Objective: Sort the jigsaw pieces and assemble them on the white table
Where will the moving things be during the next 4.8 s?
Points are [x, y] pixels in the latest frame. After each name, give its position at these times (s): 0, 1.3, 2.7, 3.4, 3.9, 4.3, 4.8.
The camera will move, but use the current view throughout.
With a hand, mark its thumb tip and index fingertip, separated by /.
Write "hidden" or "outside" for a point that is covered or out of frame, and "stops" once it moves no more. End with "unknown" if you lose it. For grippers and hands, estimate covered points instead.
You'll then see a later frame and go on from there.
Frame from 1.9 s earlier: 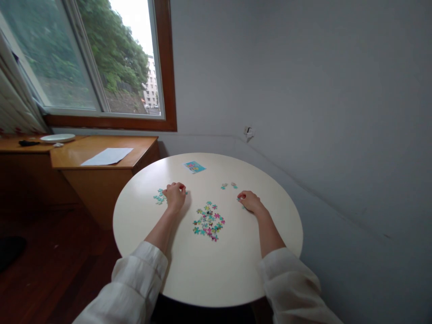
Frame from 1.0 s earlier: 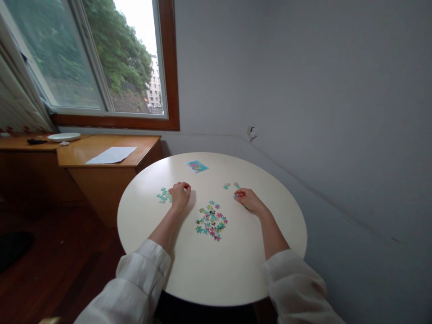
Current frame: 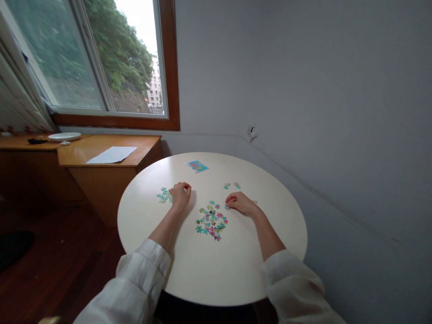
grey-green jigsaw piece: hidden [248, 202] [223, 201] stops
right hand: [225, 206]/[226, 205] [246, 203]/[249, 202] [223, 198]/[222, 198] [223, 200]/[224, 197] [240, 197]/[241, 197] unknown

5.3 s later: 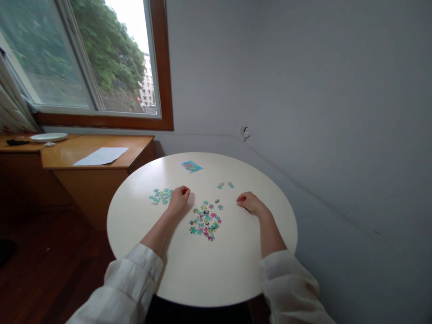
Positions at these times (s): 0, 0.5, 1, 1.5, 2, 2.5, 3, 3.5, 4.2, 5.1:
pale blue jigsaw piece: [238, 203] [229, 197] [206, 197] [196, 194] [195, 199] [198, 200] [198, 201] hidden hidden hidden
left hand: [189, 190]/[191, 193] [190, 190]/[192, 193] [204, 196]/[205, 199] [195, 192]/[196, 196] [195, 196]/[196, 200] [195, 200]/[200, 201] [196, 200]/[200, 201] [194, 201]/[197, 202] stops
right hand: [238, 205]/[237, 202] [229, 199]/[228, 197] [206, 199]/[206, 194] [209, 196]/[210, 193] [211, 196]/[212, 193] [210, 196]/[211, 194] [211, 197]/[211, 195] [210, 197]/[211, 196] [214, 194]/[213, 193] [245, 208]/[246, 207]

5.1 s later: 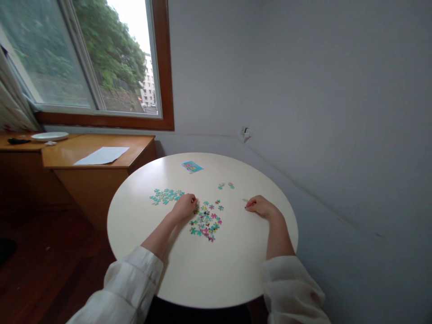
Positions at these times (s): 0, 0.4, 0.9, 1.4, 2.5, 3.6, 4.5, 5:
black and white jigsaw piece: [247, 209] [246, 208] [244, 206] [233, 200] [225, 204] stops
pale green jigsaw piece: [245, 200] [245, 200] [245, 200] [245, 200] [245, 200] [245, 200] [246, 198] [237, 193]
right hand: [247, 210]/[247, 209] [246, 208]/[245, 207] [244, 207]/[242, 206] [232, 199]/[232, 200] [223, 203]/[225, 201] [223, 204]/[225, 200] [247, 199]/[247, 197] [237, 192]/[237, 192]

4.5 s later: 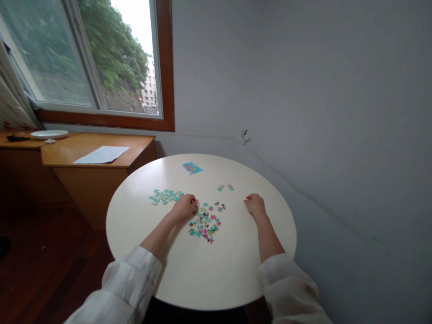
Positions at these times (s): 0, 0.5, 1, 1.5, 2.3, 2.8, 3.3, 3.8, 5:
pale green jigsaw piece: [245, 200] [236, 194] [217, 194] [204, 198] [195, 189] [187, 194] [183, 196] [182, 196] hidden
left hand: [196, 201]/[196, 205] [196, 200]/[197, 205] [200, 194]/[200, 202] [206, 198]/[204, 203] [192, 191]/[194, 194] [184, 191]/[184, 197] [183, 196]/[181, 200] stops
right hand: [247, 201]/[246, 199] [236, 194]/[236, 194] [216, 195]/[217, 193] [209, 203]/[204, 195] [215, 200]/[212, 194] [216, 199]/[213, 195] [215, 199]/[213, 196] [215, 200]/[212, 196] [231, 196]/[230, 189]

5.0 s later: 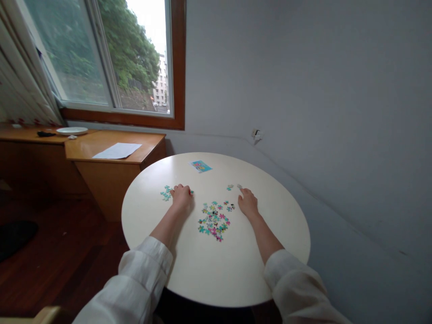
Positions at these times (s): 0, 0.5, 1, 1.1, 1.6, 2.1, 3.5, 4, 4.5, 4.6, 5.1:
teal jigsaw piece: [230, 187] hidden hidden hidden hidden [236, 187] [243, 199] [251, 192] [238, 190] [234, 190] [217, 198]
green multicolored jigsaw piece: [240, 186] hidden hidden hidden hidden [240, 185] hidden hidden hidden hidden [253, 202]
left hand: [191, 194]/[190, 195] [190, 191]/[190, 193] [190, 192]/[190, 193] [190, 192]/[190, 194] [191, 192]/[191, 194] [192, 193]/[191, 195] [194, 193]/[194, 196] [197, 191]/[196, 194] [203, 191]/[205, 193] [205, 192]/[208, 194] [213, 196]/[215, 201]
right hand: [240, 196]/[239, 189] [228, 193]/[227, 187] [230, 191]/[228, 186] [231, 190]/[229, 185] [233, 190]/[231, 182] [234, 188]/[237, 182] [244, 199]/[243, 199] [252, 191]/[249, 195] [238, 188]/[237, 192] [233, 189]/[233, 194] [218, 198]/[218, 201]

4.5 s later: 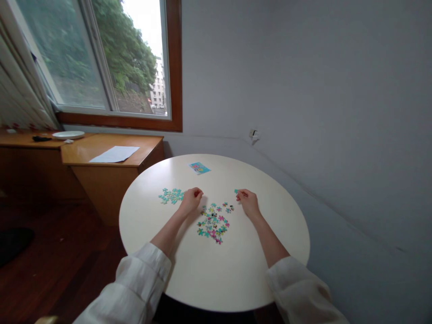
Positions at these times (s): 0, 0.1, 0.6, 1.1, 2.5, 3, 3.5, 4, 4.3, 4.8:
teal jigsaw piece: [236, 192] [232, 192] [216, 200] [212, 200] [190, 196] hidden hidden hidden hidden hidden
teal jigsaw piece: [244, 202] [244, 202] [244, 202] [244, 202] hidden [244, 202] [242, 201] [217, 201] [215, 203] [193, 200]
left hand: [202, 193]/[204, 196] [203, 194]/[206, 196] [212, 199]/[214, 204] [210, 198]/[210, 201] [190, 196]/[187, 198] [192, 195]/[188, 197] [189, 190]/[189, 194] [212, 199]/[213, 203] [214, 203]/[214, 206] [193, 197]/[191, 201]
right hand: [236, 189]/[236, 194] [232, 191]/[232, 195] [216, 200]/[217, 203] [216, 201]/[217, 204] [225, 196]/[224, 199] [244, 202]/[246, 202] [242, 200]/[241, 199] [218, 202]/[219, 199] [216, 204]/[217, 201] [220, 199]/[220, 200]

